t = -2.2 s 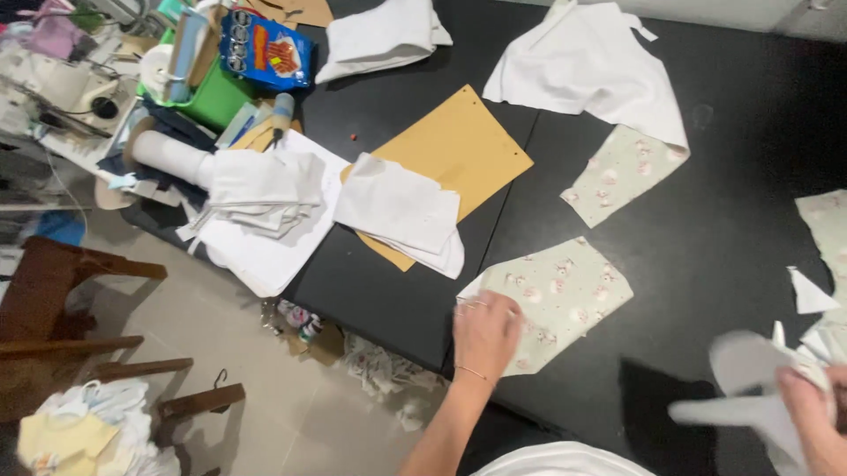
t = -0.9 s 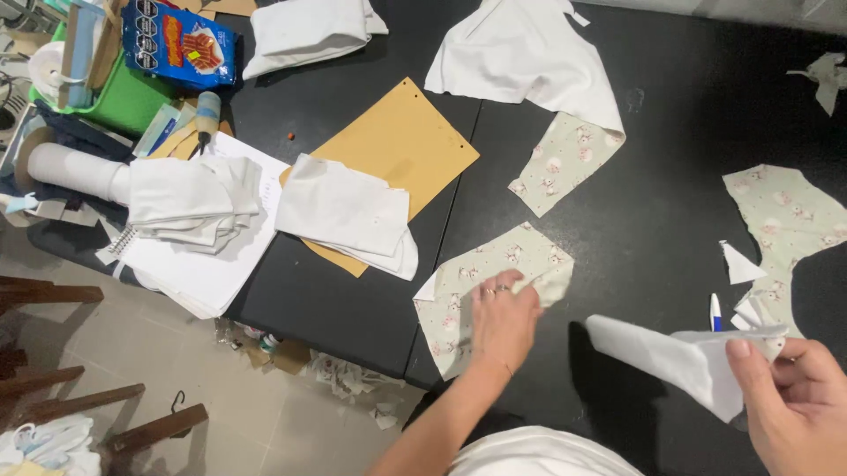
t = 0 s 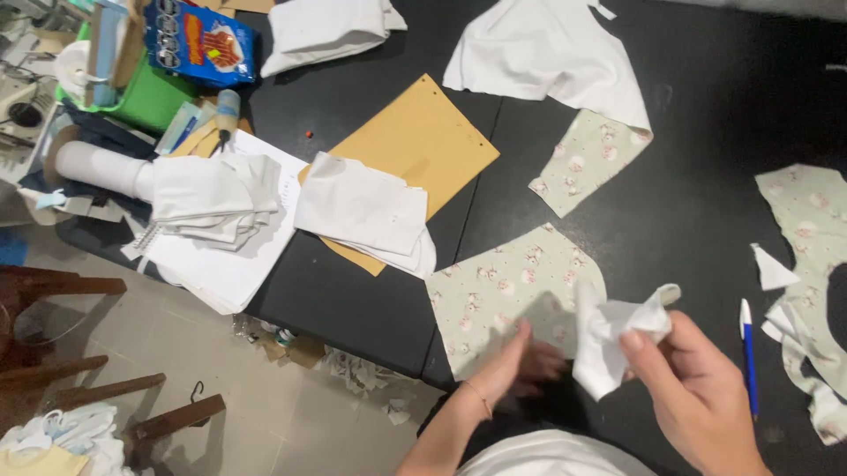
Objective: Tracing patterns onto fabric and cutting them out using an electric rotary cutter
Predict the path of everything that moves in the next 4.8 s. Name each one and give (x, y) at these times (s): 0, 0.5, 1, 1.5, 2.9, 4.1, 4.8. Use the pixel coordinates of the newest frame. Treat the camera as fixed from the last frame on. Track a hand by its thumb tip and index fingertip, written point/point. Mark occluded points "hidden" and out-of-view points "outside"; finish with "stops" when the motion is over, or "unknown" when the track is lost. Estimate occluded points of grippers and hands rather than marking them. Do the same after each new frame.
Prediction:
white-backed fabric cut piece: (615, 333) (644, 355) (654, 338) (545, 269) (522, 303) (281, 271) (277, 269)
left hand: (521, 316)/(562, 358) (549, 356)/(563, 360) (546, 344)/(544, 335) (446, 272)/(439, 244) (466, 328)/(436, 282) (286, 247)/(274, 230) (382, 229)/(386, 220)
right hand: (633, 341)/(627, 355) (683, 354)/(672, 347) (725, 356)/(721, 328) (628, 281)/(624, 281) (611, 333)/(604, 317) (427, 306)/(424, 293) (458, 304)/(456, 292)

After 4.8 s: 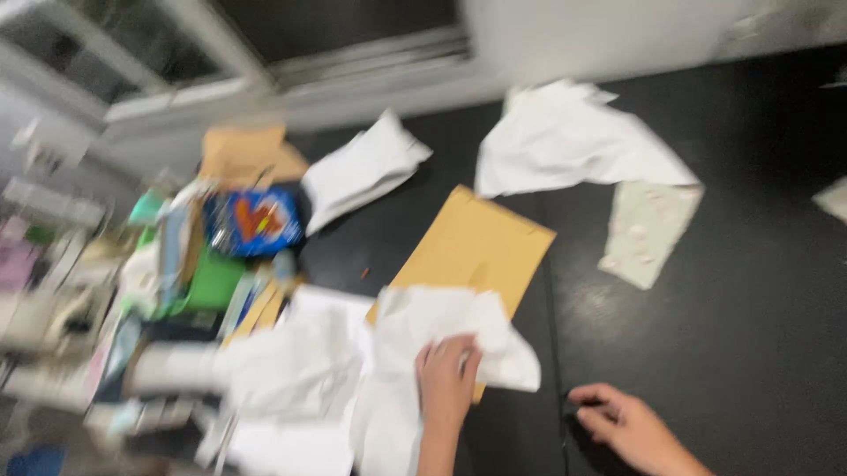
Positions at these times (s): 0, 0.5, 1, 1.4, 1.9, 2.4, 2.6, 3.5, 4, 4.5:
right hand: (579, 413)/(568, 399) outside outside unknown

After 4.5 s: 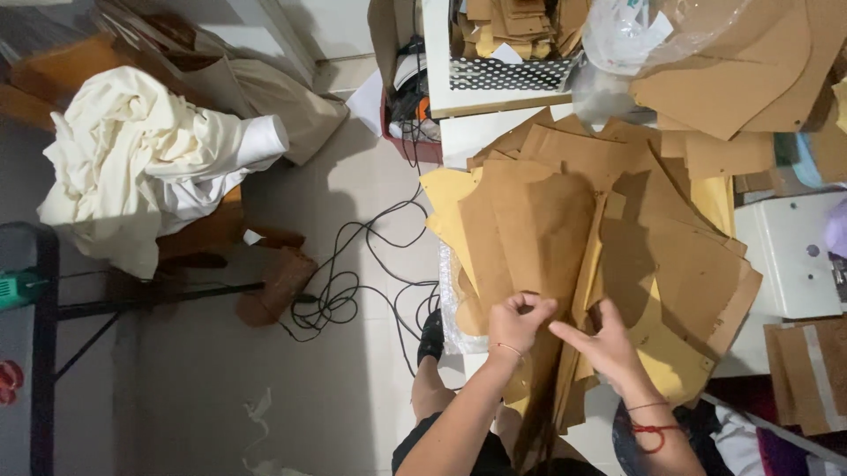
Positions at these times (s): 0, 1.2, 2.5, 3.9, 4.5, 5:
brown cardboard pattern with writing: hidden (501, 245) (319, 294) outside outside outside
stack of brown cardboard patterns: (576, 304) (588, 289) (579, 233) hidden hidden hidden
left hand: (552, 303)/(546, 305) (559, 318)/(567, 290) (307, 358)/(305, 331) outside outside outside
right hand: (546, 320)/(583, 302) (579, 322)/(584, 304) (473, 322)/(508, 293) outside outside outside

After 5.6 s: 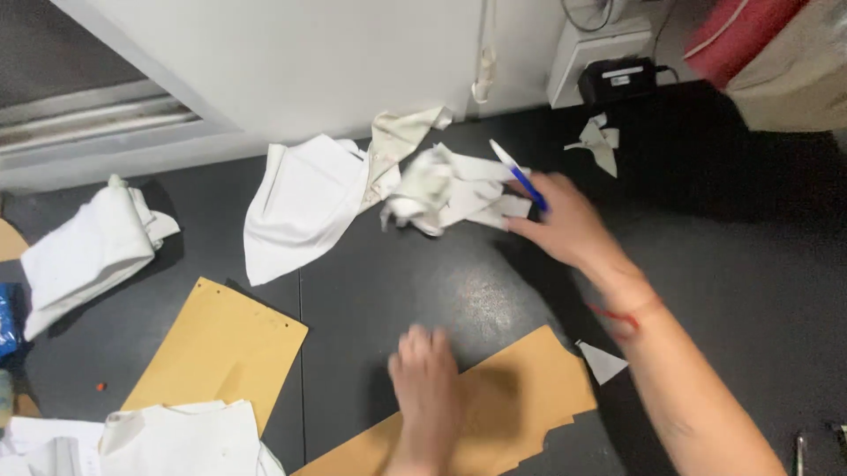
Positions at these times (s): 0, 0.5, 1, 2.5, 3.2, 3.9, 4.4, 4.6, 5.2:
long white fabric piece: (183, 443) (183, 443) (183, 443) (193, 438) outside (472, 442) (519, 452) (516, 453) (493, 467)
small folded white fabric piece: (270, 463) (270, 463) (270, 463) (270, 463) (270, 455) (298, 429) stops
brown cardboard pattern with writing: (483, 407) (398, 334) (457, 242) (462, 257) stops
blue and white pen: (520, 177) (618, 220) (586, 210) outside outside outside outside outside (494, 297)
curved floral fabric scrap: (443, 192) (418, 190) stops
small white triangular scrap: (602, 362) (609, 236) (582, 204) hidden hidden hidden hidden hidden hidden
left hand: (466, 376)/(444, 348) (398, 325)/(385, 304) (430, 254)/(410, 211) outside outside outside outside outside outside
right hand: (511, 233)/(522, 198) (622, 244)/(637, 237) (597, 216)/(605, 220) outside outside/(238, 475) outside outside/(663, 456) (674, 460)/(685, 461) (479, 291)/(508, 277)

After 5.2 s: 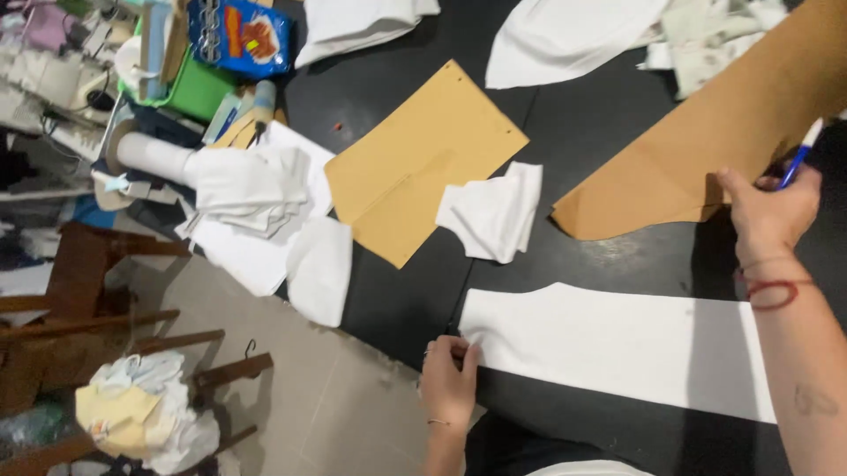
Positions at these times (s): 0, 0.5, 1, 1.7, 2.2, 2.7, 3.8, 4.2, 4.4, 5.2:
long white fabric piece: (622, 346) (468, 312) stops
brown cardboard pattern with writing: (715, 139) (718, 126) (738, 116) (742, 165) (684, 364) (630, 350) (652, 355) (649, 355) stops
blue and white pen: (799, 155) (792, 145) (788, 184) (821, 213) (830, 354) (722, 308) (752, 313) (763, 317) (772, 316) (791, 315)
left hand: (474, 345)/(469, 351) (495, 345)/(497, 322) (612, 216)/(593, 159) (677, 252)/(662, 245) (543, 349)/(534, 327) (465, 364)/(454, 345) (481, 364)/(475, 362) stops
right hand: (725, 173)/(776, 170) (720, 176)/(768, 169) (721, 205)/(757, 182) (754, 234)/(785, 214) (829, 383)/(808, 349) (724, 344)/(733, 324) (742, 349)/(753, 333) (743, 349)/(756, 329) (742, 348)/(764, 332) (763, 339)/(769, 329)

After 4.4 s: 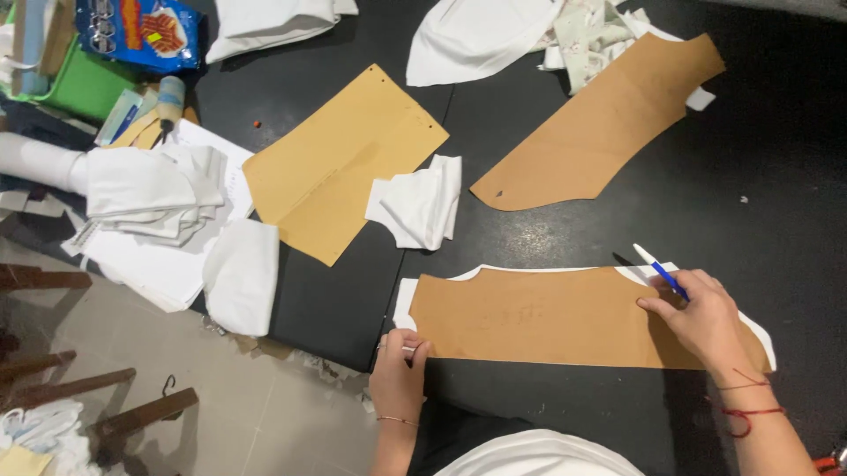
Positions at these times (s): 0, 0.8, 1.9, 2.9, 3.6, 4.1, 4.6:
brown cardboard pattern with writing: (569, 317) (566, 318) (587, 324) (588, 321) stops
blue and white pen: (660, 271) (674, 268) (818, 343) (809, 340) (807, 344) hidden hidden
left hand: (424, 346)/(418, 345) (421, 348)/(418, 344) (440, 351)/(432, 343) (433, 350)/(426, 344) (430, 345)/(424, 346) (427, 349)/(427, 350) (423, 350)/(409, 344)
right hand: (642, 302)/(656, 286) (656, 291)/(660, 282) (762, 352)/(783, 350) (757, 349)/(775, 350) (763, 353)/(773, 354) (754, 349)/(760, 351) (752, 345)/(756, 346)

